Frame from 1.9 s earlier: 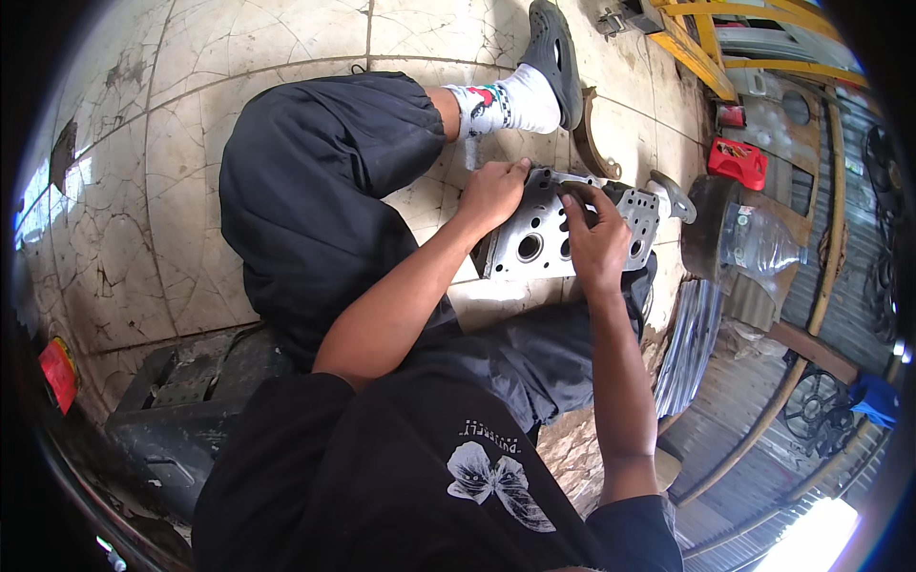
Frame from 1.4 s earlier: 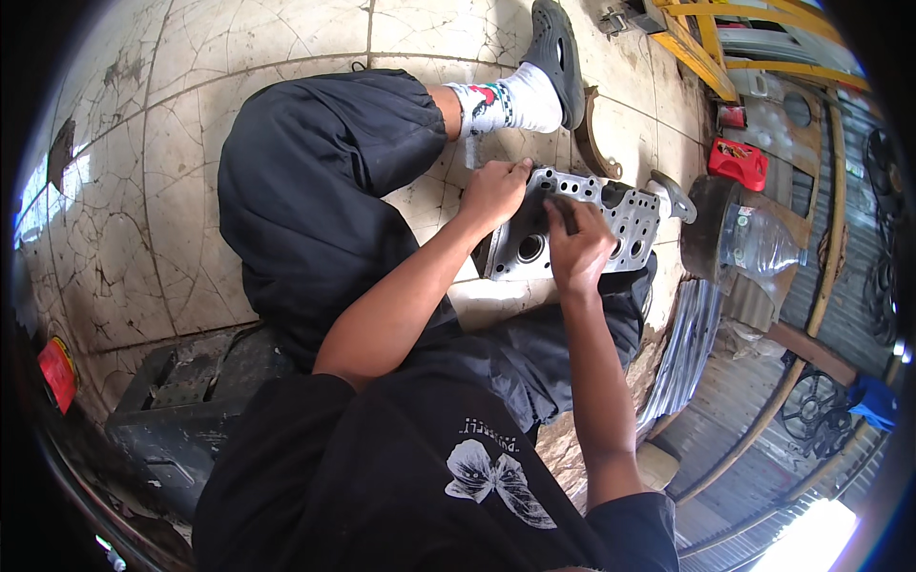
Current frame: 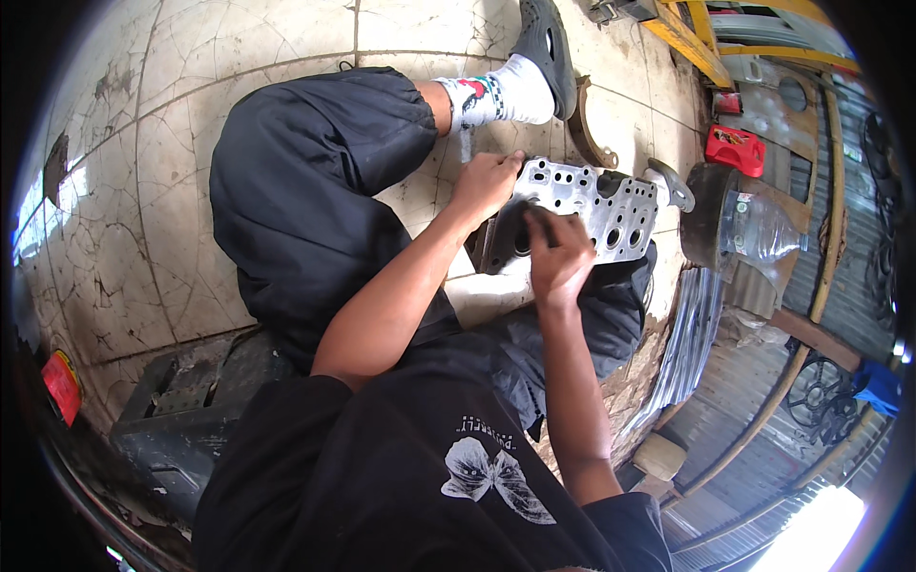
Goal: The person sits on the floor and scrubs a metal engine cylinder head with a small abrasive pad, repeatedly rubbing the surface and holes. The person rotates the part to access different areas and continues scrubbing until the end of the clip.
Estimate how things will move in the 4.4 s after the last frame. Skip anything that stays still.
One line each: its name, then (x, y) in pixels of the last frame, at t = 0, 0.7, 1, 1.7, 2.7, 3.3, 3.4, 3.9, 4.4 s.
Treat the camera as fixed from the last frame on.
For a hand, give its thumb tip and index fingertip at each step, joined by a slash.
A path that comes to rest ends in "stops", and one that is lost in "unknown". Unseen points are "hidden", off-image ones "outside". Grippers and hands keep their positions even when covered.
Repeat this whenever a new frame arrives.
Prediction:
small dark brown abrasive pad: (541, 222) (560, 211) (548, 212) (546, 208) (551, 210) (545, 210) (545, 210) (540, 210) (548, 206)
right hand: (532, 217)/(540, 207) (550, 208)/(555, 197) (541, 208)/(542, 196) (540, 207)/(540, 194) (544, 209)/(547, 198) (538, 208)/(540, 196) (541, 207)/(544, 194) (532, 208)/(539, 197) (540, 206)/(544, 194)

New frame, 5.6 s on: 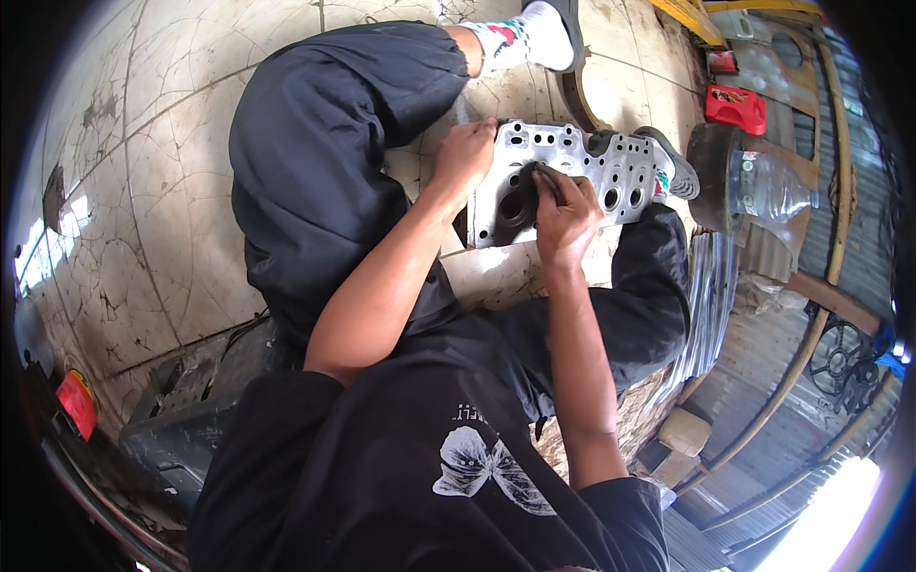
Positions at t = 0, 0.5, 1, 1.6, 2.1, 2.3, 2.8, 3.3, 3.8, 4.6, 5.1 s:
small dark brown abrasive pad: (547, 180) (554, 182) (571, 221) (590, 254) (584, 242) (569, 231) (560, 236) (562, 228) (558, 222) (582, 175) (577, 168)
left hand: (491, 120)/(494, 140) (511, 102)/(498, 103) (565, 194)/(579, 170) (590, 234)/(591, 223) (573, 231)/(579, 217) (567, 201)/(569, 193) (569, 202)/(568, 201) (568, 208)/(563, 194) (569, 222)/(541, 201) (514, 98)/(498, 121) (505, 93)/(498, 130)
right hand: (540, 174)/(549, 165) (536, 178)/(544, 162) (585, 211)/(575, 189) (602, 242)/(589, 235) (608, 232)/(601, 217) (591, 228)/(591, 210) (575, 216)/(578, 206) (573, 211)/(579, 201) (549, 218)/(554, 203) (572, 174)/(584, 163) (578, 168)/(573, 155)

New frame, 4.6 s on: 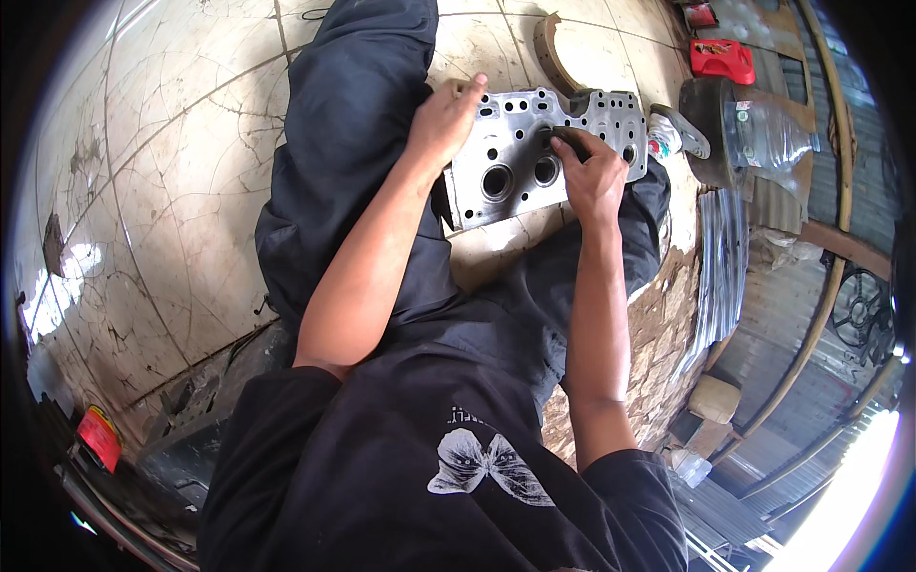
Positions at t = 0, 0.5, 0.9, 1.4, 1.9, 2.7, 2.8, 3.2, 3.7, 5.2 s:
left hand: (479, 71)/(471, 99) (471, 69)/(473, 108) (469, 71)/(474, 101) (473, 74)/(475, 102) (485, 79)/(474, 111) (491, 92)/(476, 130) (484, 91)/(474, 130) (474, 96)/(475, 129) (471, 95)/(470, 129) (470, 98)/(466, 130)
right hand: (556, 140)/(567, 128) (561, 133)/(553, 121) (556, 131)/(550, 119) (552, 134)/(552, 121) (553, 133)/(554, 122) (554, 149)/(561, 141) (554, 150)/(561, 142) (554, 144)/(562, 136) (555, 139)/(564, 133) (549, 137)/(558, 128)

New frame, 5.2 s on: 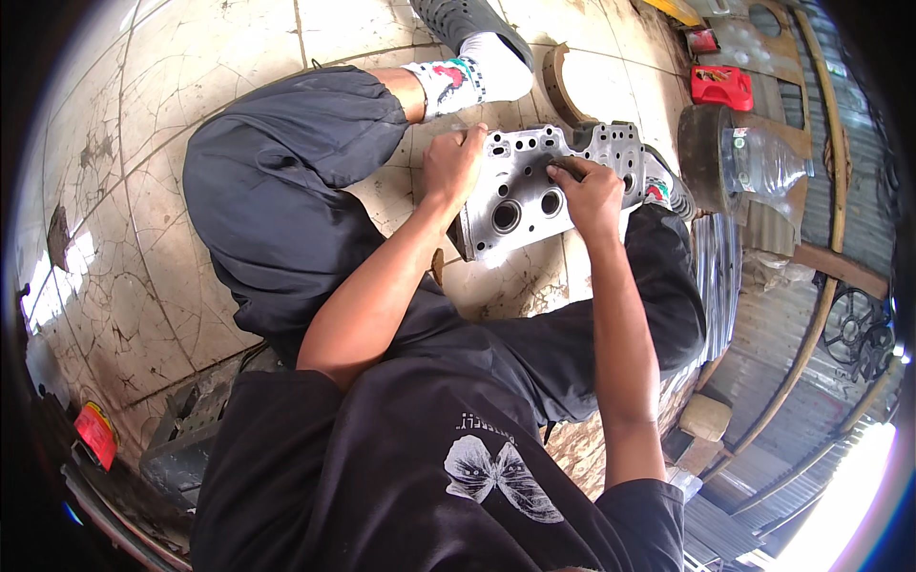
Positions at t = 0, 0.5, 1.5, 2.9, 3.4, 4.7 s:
small dark brown abrasive pad: (565, 169) (569, 165) (548, 178) (574, 158) (575, 165) (518, 175)
right hand: (554, 167)/(562, 158) (551, 168)/(560, 160) (548, 175)/(558, 168) (555, 164)/(560, 154) (556, 168)/(564, 159) (508, 179)/(513, 165)

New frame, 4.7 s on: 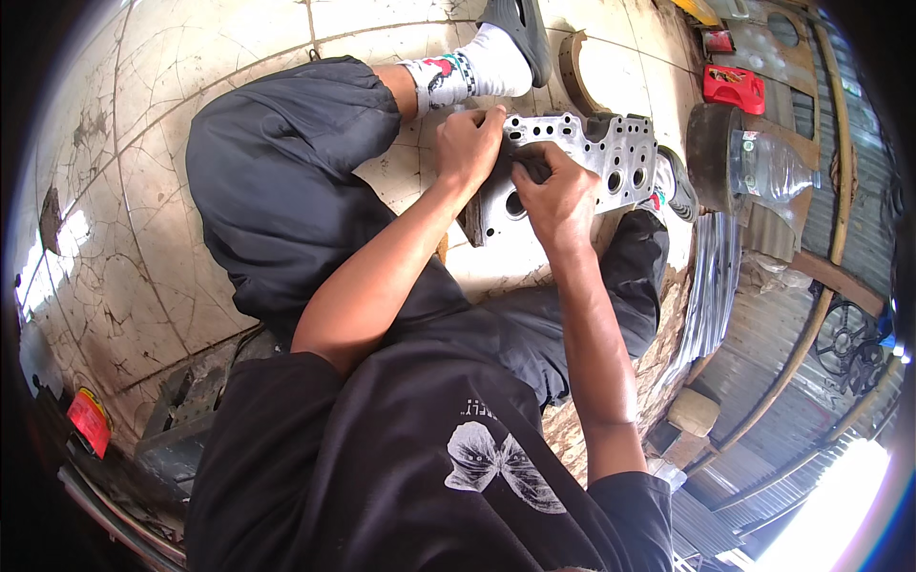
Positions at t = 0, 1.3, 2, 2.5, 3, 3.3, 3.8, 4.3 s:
small dark brown abrasive pad: (531, 163) (515, 183) (545, 165) (548, 231) (585, 241) (598, 235) (577, 216) (582, 207)
left hand: (499, 106)/(493, 129) (497, 108)/(487, 137) (506, 105)/(493, 123) (516, 108)/(483, 121) (579, 131)/(557, 92) (548, 140)/(540, 119) stops
right hand: (521, 166)/(527, 152) (511, 169)/(522, 162) (512, 164)/(522, 161) (543, 227)/(558, 219) (598, 236)/(593, 225) (603, 231)/(599, 222) (564, 220)/(578, 202) (574, 220)/(589, 199)

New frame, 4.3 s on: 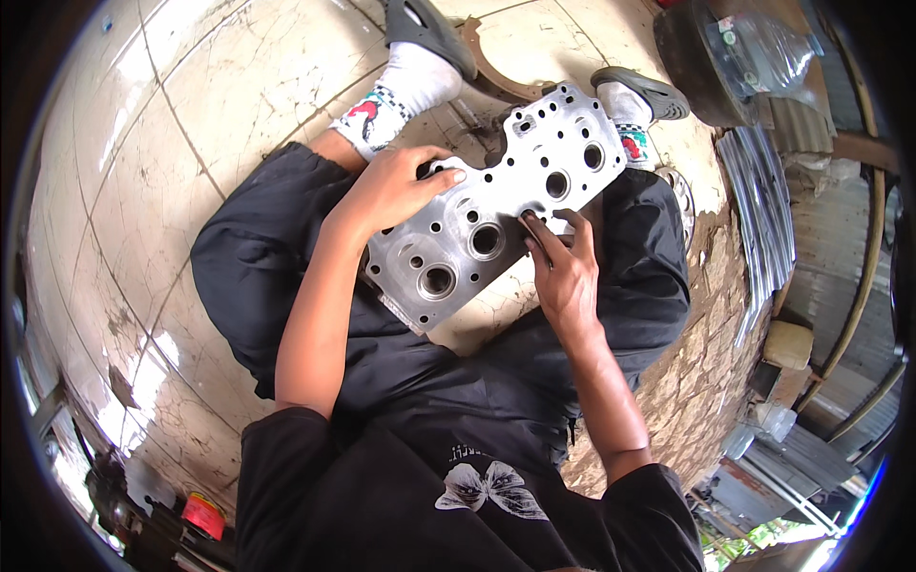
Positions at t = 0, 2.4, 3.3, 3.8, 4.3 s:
left hand: (460, 177)/(442, 160) (477, 183)/(459, 157) stops
right hand: (531, 246)/(538, 216) (552, 239)/(547, 216) stops

